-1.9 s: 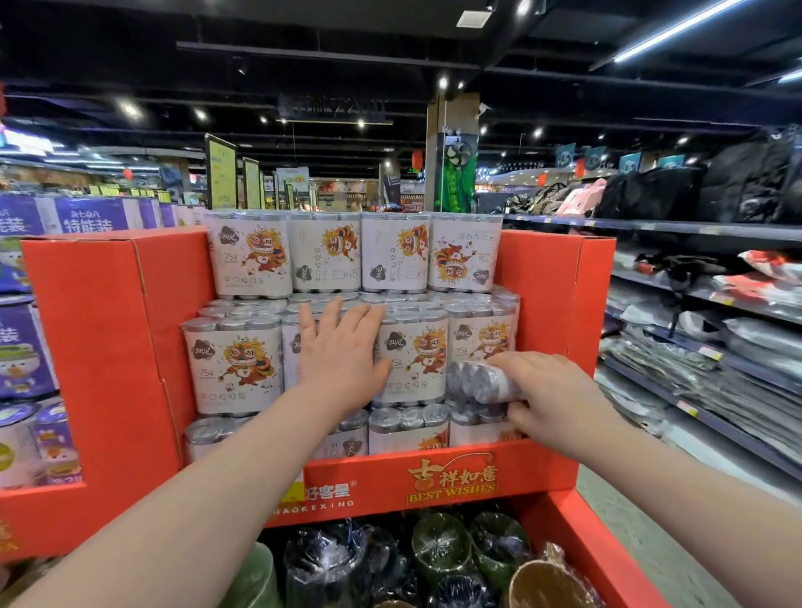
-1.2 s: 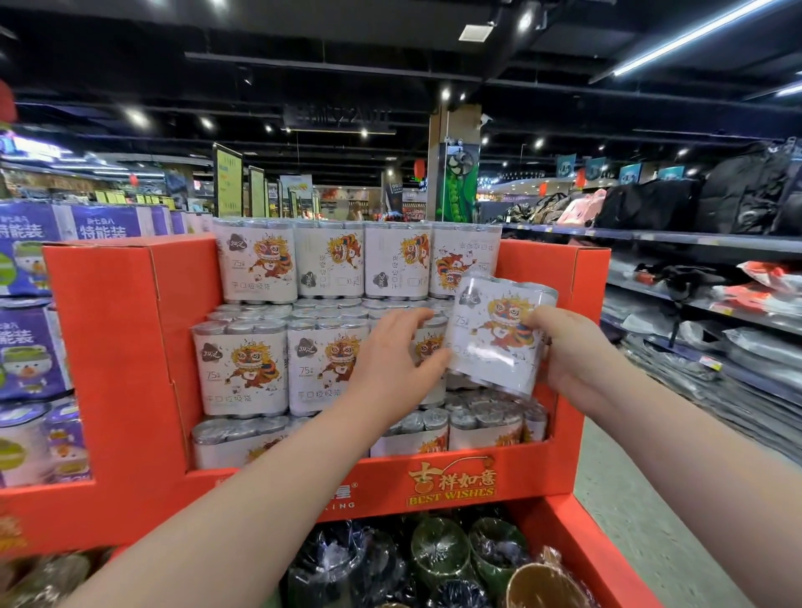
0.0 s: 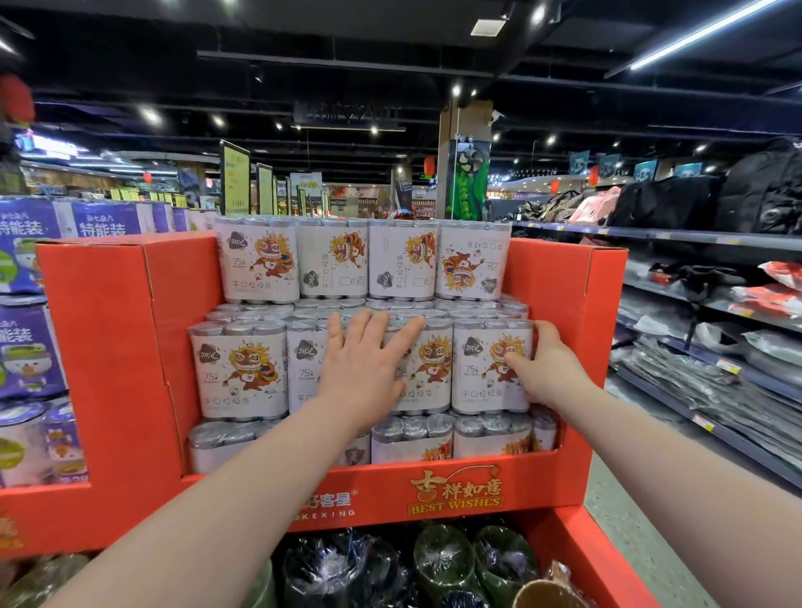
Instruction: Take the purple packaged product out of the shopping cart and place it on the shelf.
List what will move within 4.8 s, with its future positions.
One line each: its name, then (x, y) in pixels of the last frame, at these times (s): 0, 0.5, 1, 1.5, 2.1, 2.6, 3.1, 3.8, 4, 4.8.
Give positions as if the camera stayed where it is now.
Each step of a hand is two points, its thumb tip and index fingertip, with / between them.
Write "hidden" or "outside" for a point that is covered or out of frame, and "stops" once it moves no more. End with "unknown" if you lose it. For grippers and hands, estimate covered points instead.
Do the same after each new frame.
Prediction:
left hand: (408, 369)/(417, 302) (404, 377)/(417, 302) (410, 371)/(418, 302) (399, 373)/(403, 304) (384, 364)/(396, 304) (388, 403)/(385, 330) outside unknown
right hand: (507, 351)/(526, 324) (482, 380)/(542, 310) (489, 376)/(544, 306) (491, 377)/(531, 305) (480, 378)/(529, 307) (474, 380)/(471, 326) outside/(143, 576) unknown

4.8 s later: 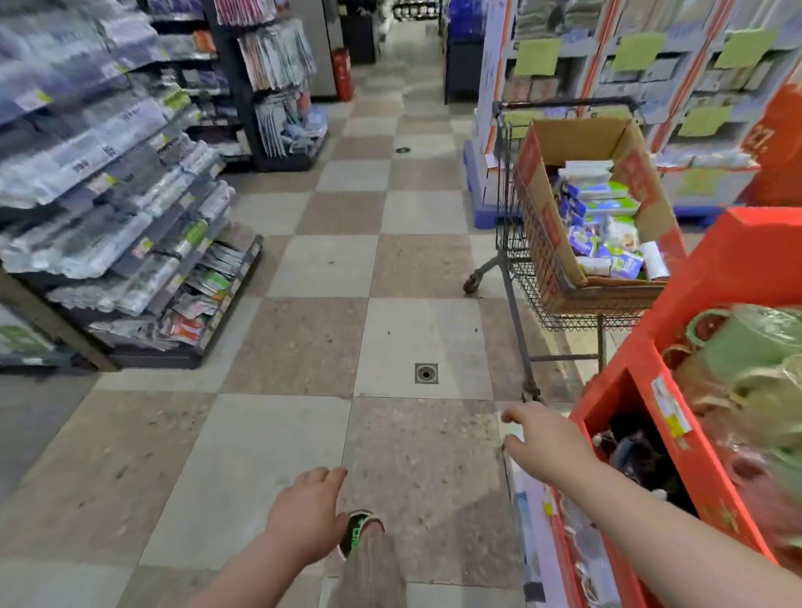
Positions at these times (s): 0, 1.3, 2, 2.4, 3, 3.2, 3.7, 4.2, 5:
white lion-print garbage bag pack: hidden (554, 218) (554, 218) (554, 218) (551, 215) (549, 215) (557, 205) (585, 189) (494, 238)
white lion-print garbage bag pack: (620, 233) (620, 233) (620, 233) (620, 233) (616, 234) (617, 229) (614, 222) (625, 215) (443, 279)
left hand: (349, 504)/(347, 458) (462, 221)/(466, 213) (559, 187)/(565, 188) (558, 206)/(561, 208) (556, 220)/(549, 229) (550, 220)/(556, 226) (551, 211)/(556, 217) (585, 203)/(589, 202) (496, 247)/(512, 267)
right hand: (506, 426)/(497, 407) (550, 223)/(548, 225) (604, 214)/(604, 219) (615, 229)/(614, 236) (613, 236)/(615, 247) (609, 233)/(613, 238) (606, 224)/(615, 231) (611, 220)/(624, 222) (443, 286)/(443, 293)

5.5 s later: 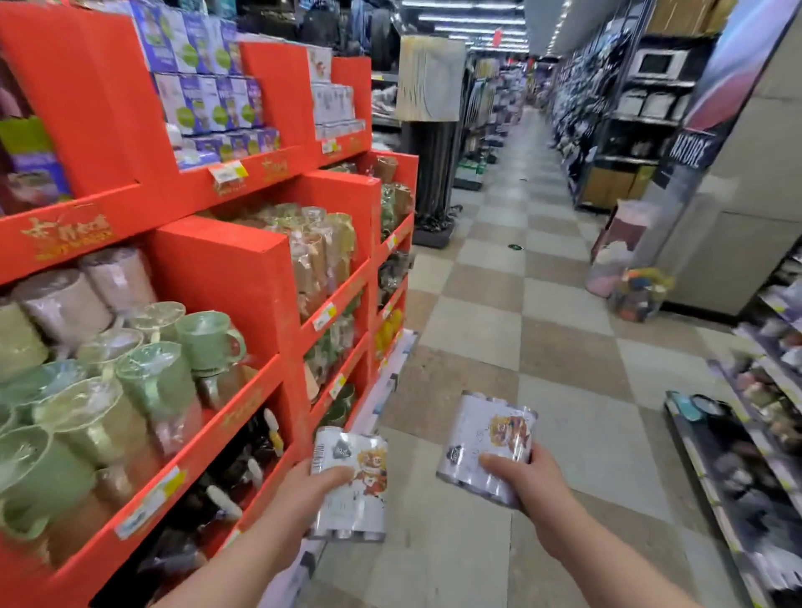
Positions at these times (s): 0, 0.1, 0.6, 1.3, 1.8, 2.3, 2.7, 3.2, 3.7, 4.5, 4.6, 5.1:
white lion-print garbage bag pack: (350, 484) (375, 435) (468, 319) (475, 262) (449, 209) (416, 187) (396, 172) (382, 177) (375, 160) (362, 127) stops
white lion-print garbage bag pack: (487, 449) (497, 416) (550, 328) (538, 232) (494, 191) (448, 175) (422, 154) (401, 140) (385, 112) (367, 91) stops
left hand: (352, 475)/(353, 466) (377, 423)/(378, 415) (470, 309)/(470, 306) (477, 256)/(474, 256) (450, 203)/(448, 204) (415, 181)/(409, 181) (393, 167)/(383, 170) (377, 173)/(372, 176) (369, 155)/(367, 157) (357, 122)/(351, 123) stops
right hand: (474, 465)/(482, 445) (483, 430)/(493, 415) (544, 334)/(547, 331) (538, 236)/(534, 235) (495, 193)/(491, 194) (448, 179)/(446, 177) (427, 155)/(417, 158) (404, 144)/(399, 140) (386, 117)/(383, 113) (362, 96)/(369, 81) (360, 97)/(369, 82) (362, 104)/(364, 72)

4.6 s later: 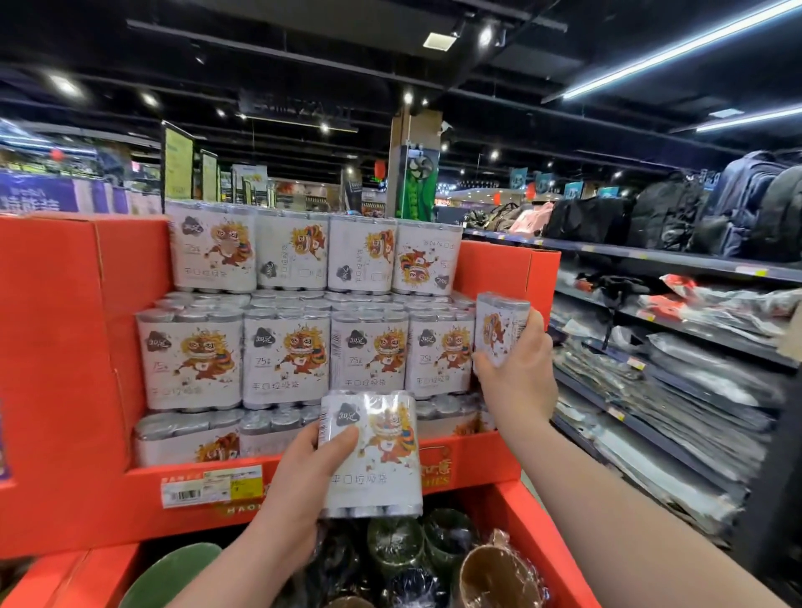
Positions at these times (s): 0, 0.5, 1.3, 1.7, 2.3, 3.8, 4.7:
white lion-print garbage bag pack: (371, 454) (373, 453) (373, 444) (370, 446) (371, 448) (332, 388) (306, 246)
white lion-print garbage bag pack: (500, 333) (486, 349) (485, 356) (483, 363) (494, 344) stops
left hand: (360, 430)/(362, 420) (362, 432)/(362, 423) (362, 426)/(358, 415) (356, 427)/(354, 415) (357, 429)/(353, 413) (320, 372)/(317, 348) (268, 305)/(246, 289)
right hand: (479, 345)/(536, 307) (471, 366)/(503, 284) (492, 344)/(484, 305) (488, 354)/(479, 318) (428, 343)/(435, 308) (385, 332)/(365, 293) (309, 244)/(323, 235)

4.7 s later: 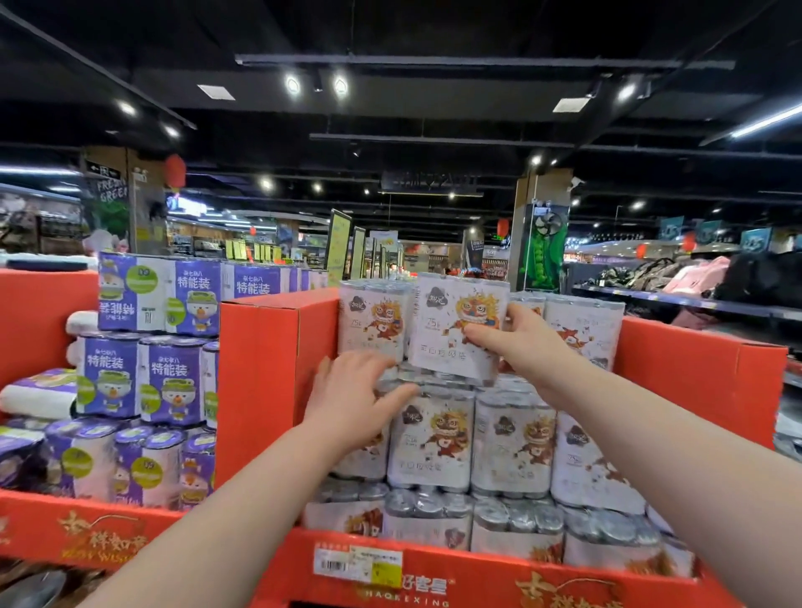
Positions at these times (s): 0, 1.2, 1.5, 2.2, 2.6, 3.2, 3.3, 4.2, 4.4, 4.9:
white lion-print garbage bag pack: (457, 327) (443, 329) (441, 330) (440, 331) (440, 331) (440, 331) (440, 331) hidden hidden hidden
left hand: (420, 384)/(397, 363) (412, 402)/(399, 369) (411, 401)/(400, 369) (413, 398)/(394, 346) (387, 492)/(366, 444) unknown
right hand: (461, 326)/(472, 315) (445, 334)/(474, 325) (441, 342)/(470, 329) (479, 371)/(493, 347) (471, 482)/(471, 455) outside unknown

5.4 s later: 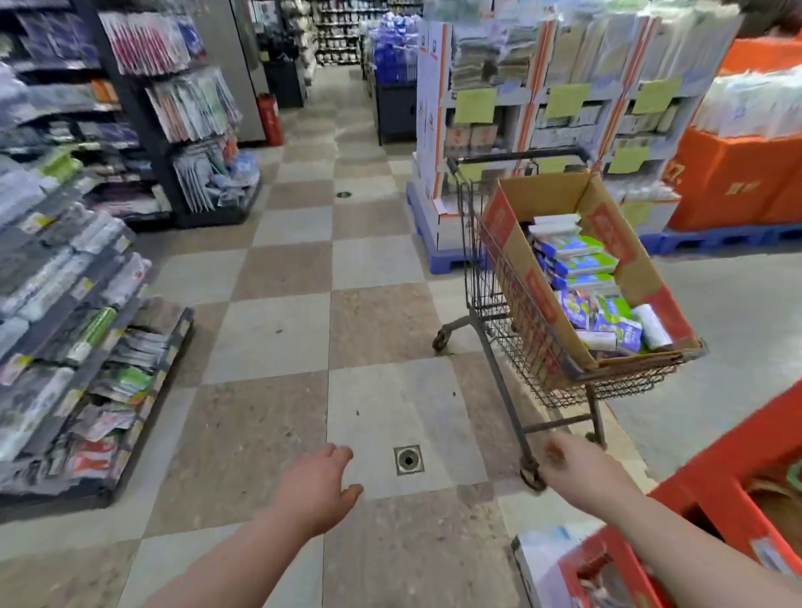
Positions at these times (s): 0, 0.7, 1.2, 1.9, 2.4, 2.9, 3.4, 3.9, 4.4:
purple duck-print garbage bag pack: (575, 308) (575, 308) (575, 308) (575, 308) (571, 309) (564, 324) (554, 312) (576, 285) (573, 277)
purple duck-print garbage bag pack: (597, 340) (597, 340) (597, 340) (597, 340) (585, 338) (584, 347) (590, 343) (598, 315) (576, 291)
left hand: (363, 476)/(353, 446) (453, 292)/(452, 282) (505, 259)/(508, 253) (554, 254)/(561, 260) (565, 292)/(575, 295) (571, 317)/(585, 318) (562, 309)/(566, 307) (578, 280)/(585, 282) (573, 263)/(582, 271)
right hand: (544, 461)/(542, 454) (541, 333)/(546, 330) (584, 294)/(587, 293) (582, 293)/(584, 306) (592, 334)/(598, 345) (586, 331)/(595, 357) (592, 333)/(603, 350) (606, 314)/(610, 312) (585, 275)/(592, 295)

